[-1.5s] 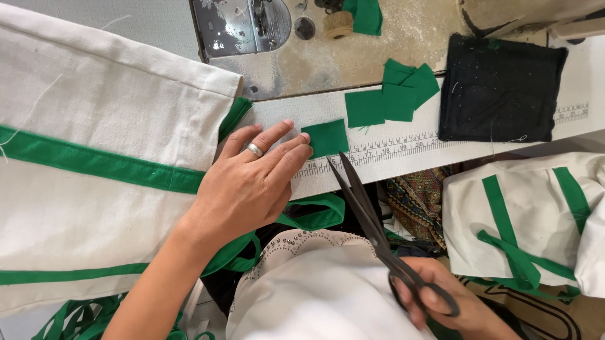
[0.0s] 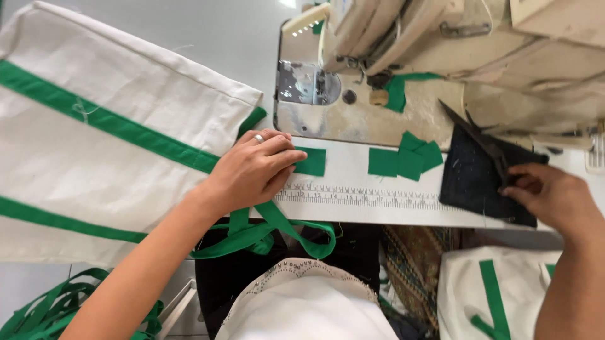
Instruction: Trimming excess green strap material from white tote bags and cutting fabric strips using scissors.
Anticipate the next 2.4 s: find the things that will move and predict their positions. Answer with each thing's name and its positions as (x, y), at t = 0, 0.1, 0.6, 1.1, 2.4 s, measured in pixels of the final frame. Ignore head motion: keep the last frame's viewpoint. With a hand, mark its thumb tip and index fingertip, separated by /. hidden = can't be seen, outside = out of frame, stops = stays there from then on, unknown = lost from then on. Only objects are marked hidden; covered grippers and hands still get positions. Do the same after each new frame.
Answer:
small green fabric piece: (310, 161) (308, 164) (306, 142) (304, 131) (310, 118)
white tote bag with green straps: (104, 146) (104, 146) (104, 146) (82, 144) (123, 134)
left hand: (291, 165)/(302, 158) (296, 159)/(303, 149) (300, 136)/(298, 130) (238, 135)/(217, 102) (277, 120)/(279, 105)
right hand: (510, 193)/(514, 175) (504, 182)/(507, 167) (326, 153)/(323, 132) (316, 129)/(315, 127) (321, 115)/(319, 114)

